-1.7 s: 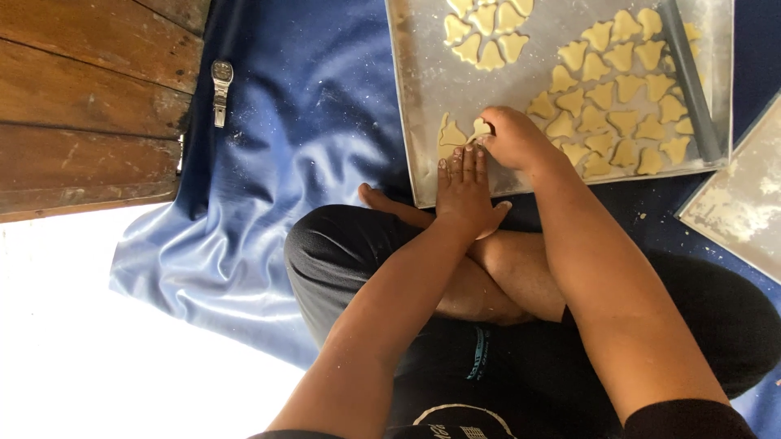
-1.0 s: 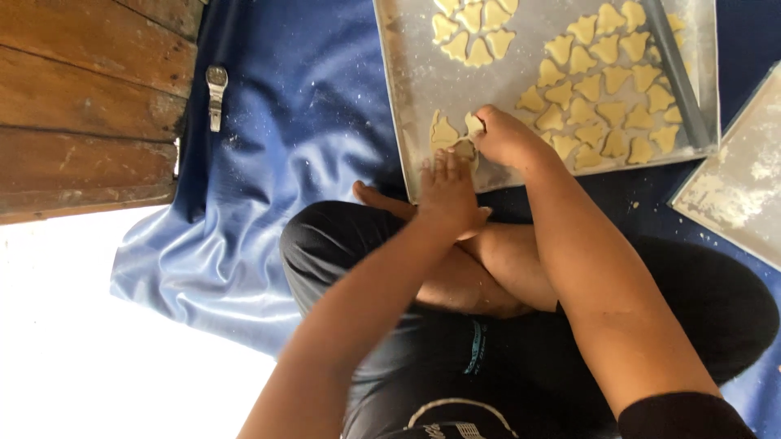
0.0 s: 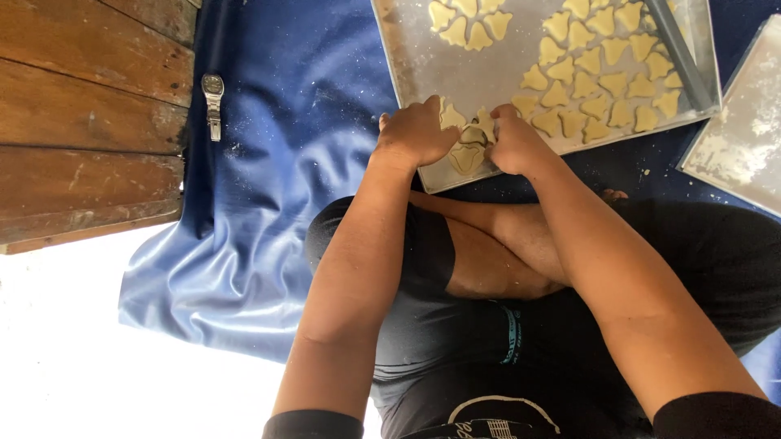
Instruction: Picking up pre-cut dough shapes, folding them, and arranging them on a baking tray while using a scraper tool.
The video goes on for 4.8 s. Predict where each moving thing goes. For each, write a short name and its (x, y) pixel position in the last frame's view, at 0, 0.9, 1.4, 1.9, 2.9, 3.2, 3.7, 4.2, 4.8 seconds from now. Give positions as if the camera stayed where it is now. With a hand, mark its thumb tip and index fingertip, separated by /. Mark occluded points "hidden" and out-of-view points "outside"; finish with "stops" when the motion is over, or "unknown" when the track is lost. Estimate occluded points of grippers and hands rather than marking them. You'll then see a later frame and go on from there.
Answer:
bunch of pale dough scraps: (464, 127) (464, 123) (461, 123) (446, 111) (451, 136) (450, 134) (450, 136) (454, 132) (461, 140)
left hand: (451, 132)/(433, 104) (451, 124)/(444, 99) (446, 150)/(440, 141) (436, 125)/(414, 138) (424, 146)/(423, 141) (422, 148)/(426, 142) (422, 150)/(427, 135) (445, 145)/(431, 145) (451, 139)/(440, 153)
right hand: (490, 146)/(499, 114) (483, 137)/(471, 118) (478, 117)/(479, 106) (449, 86)/(448, 97) (463, 135)/(462, 122) (460, 132)/(457, 125) (457, 137)/(448, 128) (464, 142)/(451, 121) (462, 157)/(450, 135)

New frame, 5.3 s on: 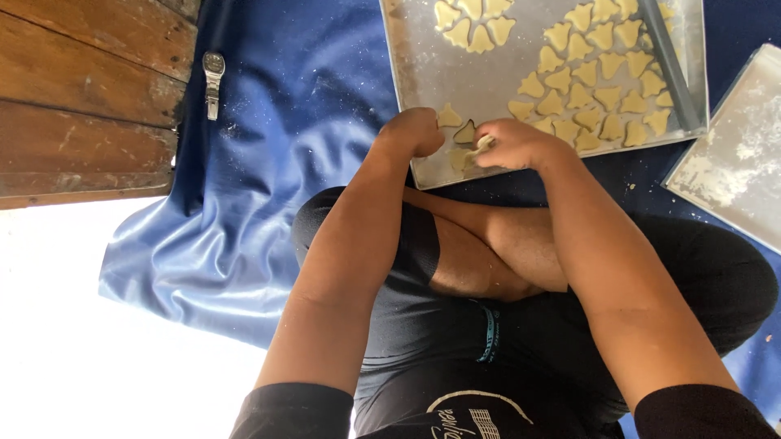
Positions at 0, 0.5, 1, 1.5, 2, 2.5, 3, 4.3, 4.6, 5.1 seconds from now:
bell-shaped metal cookie cutter: (465, 133) (465, 133) (465, 133) (465, 133) (465, 133) (465, 133) (466, 143) (593, 117) outside (757, 204)
bunch of pale dough scraps: (483, 145) (483, 152) (507, 120) (448, 74) (431, 48) (425, 53) (404, 61) (406, 59) (412, 83) hidden
left hand: (441, 136)/(428, 134) (445, 145)/(431, 139) (447, 135)/(432, 133) (426, 40)/(462, 49) (414, 12)/(431, 5) (400, 5)/(435, 21) (369, 6)/(392, 27) (388, 14)/outside (415, 43)/(420, 37) (466, 44)/(465, 61)
right hand: (483, 164)/(479, 151) (487, 168)/(490, 153) (504, 134)/(515, 122) (448, 107)/(452, 44) (436, 144)/(432, 135) (438, 43)/(434, 40) (483, 159)/(464, 128) (585, 139)/(595, 106) outside (736, 209)/(765, 208)

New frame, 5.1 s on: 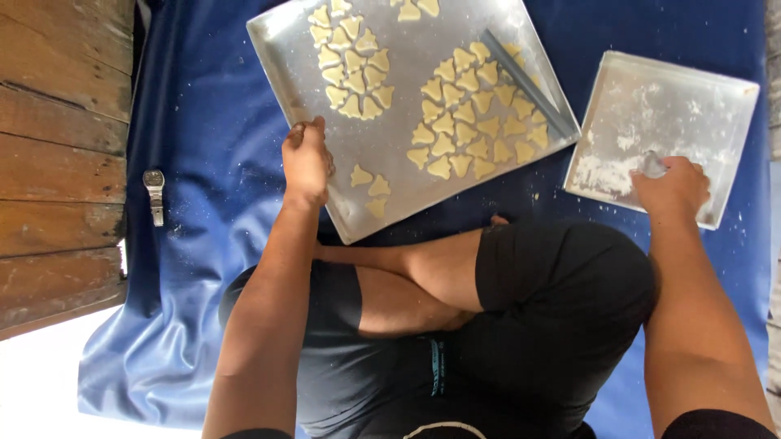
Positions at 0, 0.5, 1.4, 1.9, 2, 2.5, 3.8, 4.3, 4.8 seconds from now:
bell-shaped metal cookie cutter: (655, 165) hidden hidden hidden hidden hidden (581, 112) stops
bunch of pale dough scraps: hidden hidden hidden (343, 179) (338, 165) (362, 126) (375, 121) (379, 114) (373, 117)
left hand: (314, 121)/(321, 133) (345, 136)/(343, 144) (378, 158)/(364, 165) (345, 134)/(379, 139) (336, 123)/(383, 122) (367, 134)/(372, 127) (388, 143)/(386, 137) (391, 137)/(388, 134) (383, 131)/(383, 130)
right hand: (636, 175)/(662, 167) (529, 114)/(545, 104) (611, 112)/(625, 128) (409, 177)/(406, 148) (363, 192)/(359, 152) (395, 142)/(391, 131) (404, 125)/(407, 135) (396, 130)/(401, 138) (401, 131)/(400, 133)

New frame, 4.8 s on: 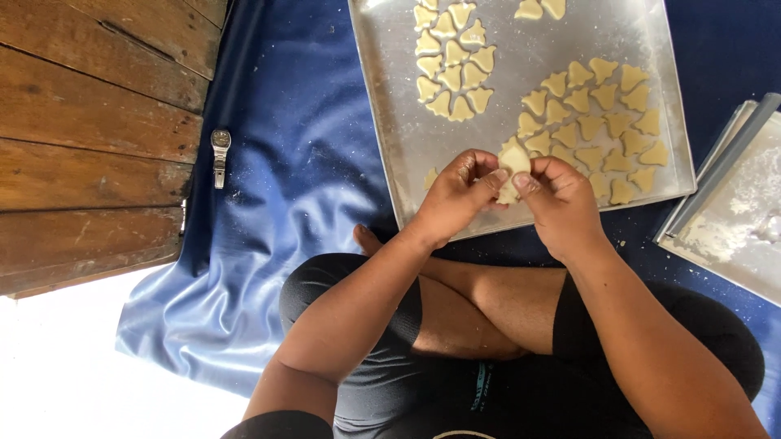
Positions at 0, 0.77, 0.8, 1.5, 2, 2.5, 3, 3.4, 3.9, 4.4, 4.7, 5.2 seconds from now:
gray rolling pin: (724, 165) (724, 165) (724, 165) (724, 165) (724, 165) (724, 165) (724, 165) (724, 165) (721, 172) (722, 147) (702, 97) (451, 161)
bunch of pale dough scraps: (511, 169) (495, 174) (496, 174) (511, 174) (509, 172) (496, 178) (418, 143) (471, 159) (471, 159) (465, 157) (440, 149) (443, 148)
left hand: (501, 172)/(497, 167) (493, 171)/(495, 165) (493, 169)/(495, 163) (499, 186)/(503, 176) (503, 177)/(500, 173) (494, 176)/(493, 155) (411, 152)/(416, 134) (419, 156)/(409, 136) (440, 161)/(435, 151) (457, 159)/(457, 156) (437, 147)/(438, 138) (432, 169)/(429, 151)
right hand: (520, 175)/(516, 175) (508, 182)/(512, 164) (510, 181)/(515, 157) (529, 159)/(521, 167) (530, 162)/(519, 177) (502, 187)/(513, 157) (714, 132)/(749, 82) (713, 187)/(718, 188) (717, 179)/(717, 194) (753, 141)/(748, 148) (716, 136)/(726, 125) (499, 175)/(486, 163)

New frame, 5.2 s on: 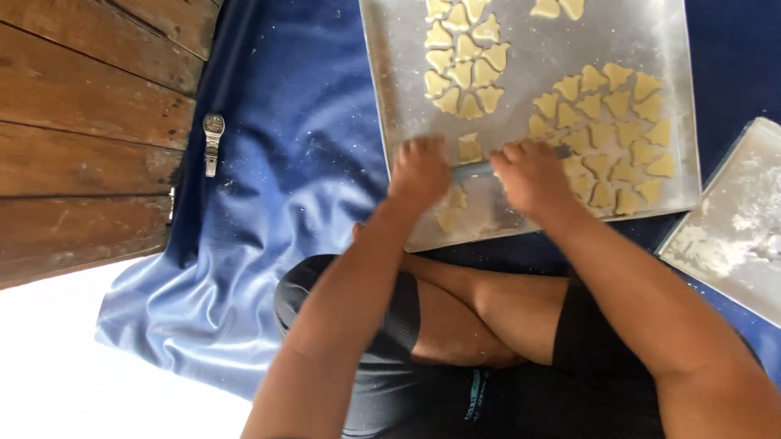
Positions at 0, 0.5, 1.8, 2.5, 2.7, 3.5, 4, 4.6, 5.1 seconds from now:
gray rolling pin: (483, 165) (470, 147) (464, 117) (471, 191) (472, 185) (463, 115) (473, 182) (462, 192) (462, 116)
left hand: (437, 161)/(434, 141) (455, 175)/(430, 141) (456, 144)/(436, 101) (456, 198)/(444, 155) (461, 192)/(445, 149) (458, 136)/(442, 92) (462, 192)/(452, 144) (463, 203)/(454, 160) (466, 140)/(449, 99)
right hand: (508, 172)/(495, 159) (471, 183)/(486, 138) (478, 155)/(485, 106) (479, 206)/(487, 162) (479, 199)/(488, 159) (469, 150)/(475, 105) (486, 201)/(484, 152) (481, 205)/(485, 165) (471, 147)/(482, 106)

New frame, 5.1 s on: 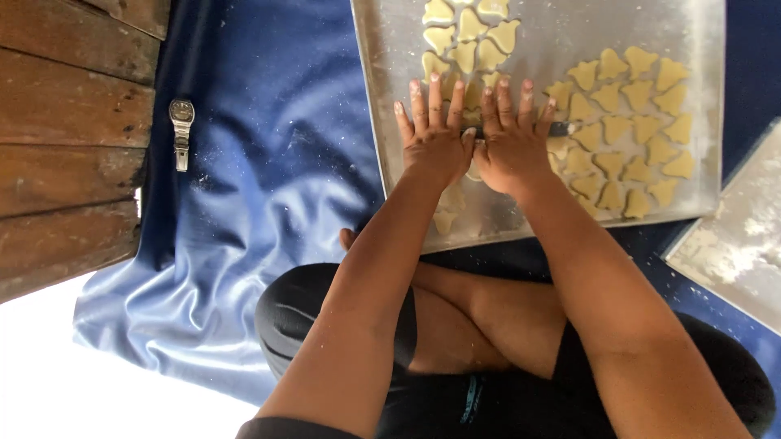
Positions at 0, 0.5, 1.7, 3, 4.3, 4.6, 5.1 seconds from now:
gray rolling pin: (481, 132) (485, 126) (438, 61) (470, 143) (483, 171) (481, 159) (484, 133)
bunch of pale dough scraps: (473, 165) (473, 165) (485, 178) (476, 157) (476, 157) (476, 157) hidden
left hand: (471, 133)/(455, 84) (439, 137)/(435, 118) (434, 118)/(421, 101) (431, 158)/(424, 148) (450, 204)/(471, 167) (459, 191)/(449, 141) (454, 158)/(426, 83)
right hand: (477, 140)/(491, 94) (512, 152)/(516, 133) (517, 161)/(499, 160) (500, 162)/(495, 133) (495, 177)/(499, 173) (498, 159)/(495, 151) (452, 156)/(472, 114)

